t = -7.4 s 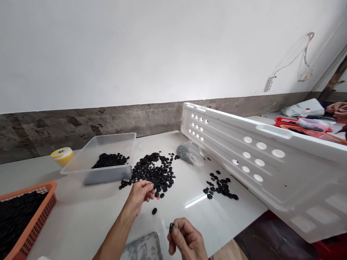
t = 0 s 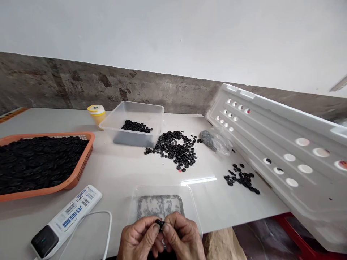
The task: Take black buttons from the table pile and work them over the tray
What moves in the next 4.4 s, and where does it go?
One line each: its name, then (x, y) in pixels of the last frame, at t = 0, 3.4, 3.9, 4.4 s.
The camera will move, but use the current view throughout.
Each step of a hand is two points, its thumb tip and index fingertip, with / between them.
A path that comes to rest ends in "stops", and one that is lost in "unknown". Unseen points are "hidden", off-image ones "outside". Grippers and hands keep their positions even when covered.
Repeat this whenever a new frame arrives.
right hand: (164, 223)/(166, 238) (167, 212)/(164, 205) (179, 162)/(179, 160) (176, 166)/(177, 166)

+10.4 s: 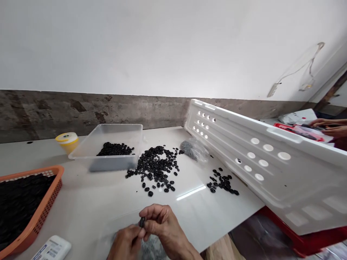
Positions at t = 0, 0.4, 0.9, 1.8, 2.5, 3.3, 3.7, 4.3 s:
black oval button: (142, 222) (139, 235) (141, 238) outside (131, 257) outside outside (134, 258)
left hand: (148, 235)/(145, 246) (130, 233)/(133, 227) (125, 231)/(132, 233) outside (131, 257)/outside unknown
right hand: (139, 227)/(136, 219) (139, 238)/(138, 229) (142, 236)/(138, 231) outside outside/(129, 259) outside (132, 259)/outside (133, 258)/outside

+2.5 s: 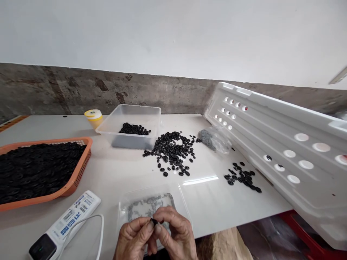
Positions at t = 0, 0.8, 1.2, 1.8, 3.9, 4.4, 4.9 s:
right hand: (156, 227)/(152, 223) (154, 225)/(156, 239) stops

